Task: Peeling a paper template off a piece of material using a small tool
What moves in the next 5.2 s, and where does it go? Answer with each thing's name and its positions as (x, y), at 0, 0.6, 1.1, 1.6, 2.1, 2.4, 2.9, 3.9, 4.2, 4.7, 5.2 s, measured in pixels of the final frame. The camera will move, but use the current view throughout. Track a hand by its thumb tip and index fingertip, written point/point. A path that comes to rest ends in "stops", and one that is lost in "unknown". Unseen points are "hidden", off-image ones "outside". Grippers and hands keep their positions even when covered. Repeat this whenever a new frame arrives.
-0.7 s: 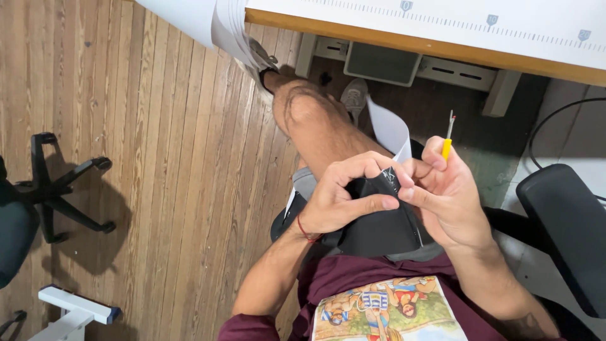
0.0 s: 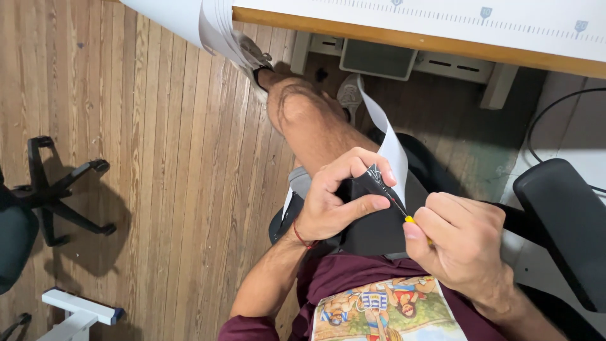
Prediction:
yellow-handled seam ripper: (409, 220) (404, 201) (479, 162) (450, 142) (405, 214) (409, 226) (401, 213) (459, 142) (456, 157) (412, 209) (410, 202)
black fabric with stitched-on white paper template: (379, 194) (380, 197) (381, 194) (375, 192) (369, 193) (372, 197) (374, 196) (377, 192) (372, 188) stops
left hand: (388, 200)/(363, 194) (395, 205)/(376, 196) (400, 208)/(375, 187) (387, 200)/(382, 190) (381, 201)/(367, 192) (383, 206)/(366, 198) (391, 206)/(387, 187) (393, 202)/(400, 173) (390, 193)/(389, 170) (388, 184)/(380, 172) (390, 188)/(383, 175)
right hand: (413, 216)/(439, 239) (409, 207)/(421, 223) (404, 196)/(459, 184) (388, 189)/(432, 163) (407, 210)/(425, 225) (403, 213)/(424, 231) (403, 222)/(414, 227) (401, 191)/(442, 167) (416, 171)/(445, 177) (410, 199)/(439, 230) (412, 205)/(431, 221)

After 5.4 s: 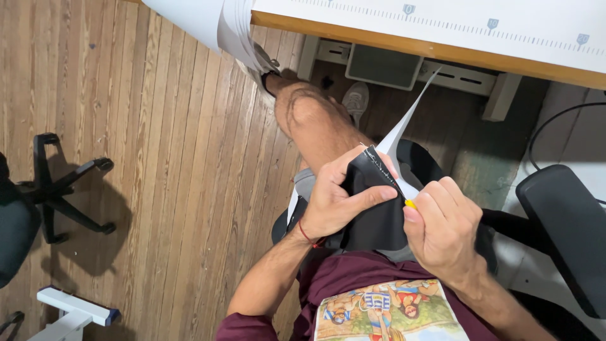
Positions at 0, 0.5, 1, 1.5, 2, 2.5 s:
yellow-handled seam ripper: (409, 203) (457, 185) (471, 154) (442, 147) (418, 207) (415, 203)
black fabric with stitched-on white paper template: (375, 188) (384, 186) (379, 185) (374, 179) (370, 172) (369, 174)
left hand: (397, 190)/(391, 176) (402, 193)/(397, 175) (397, 194)/(392, 175) (396, 183)/(389, 167) (387, 176)/(376, 160) (388, 179)/(384, 165)
right hand: (412, 209)/(421, 219) (419, 198)/(419, 183) (401, 182)/(451, 177) (404, 169)/(433, 165) (418, 213)/(412, 216) (411, 197)/(415, 203)

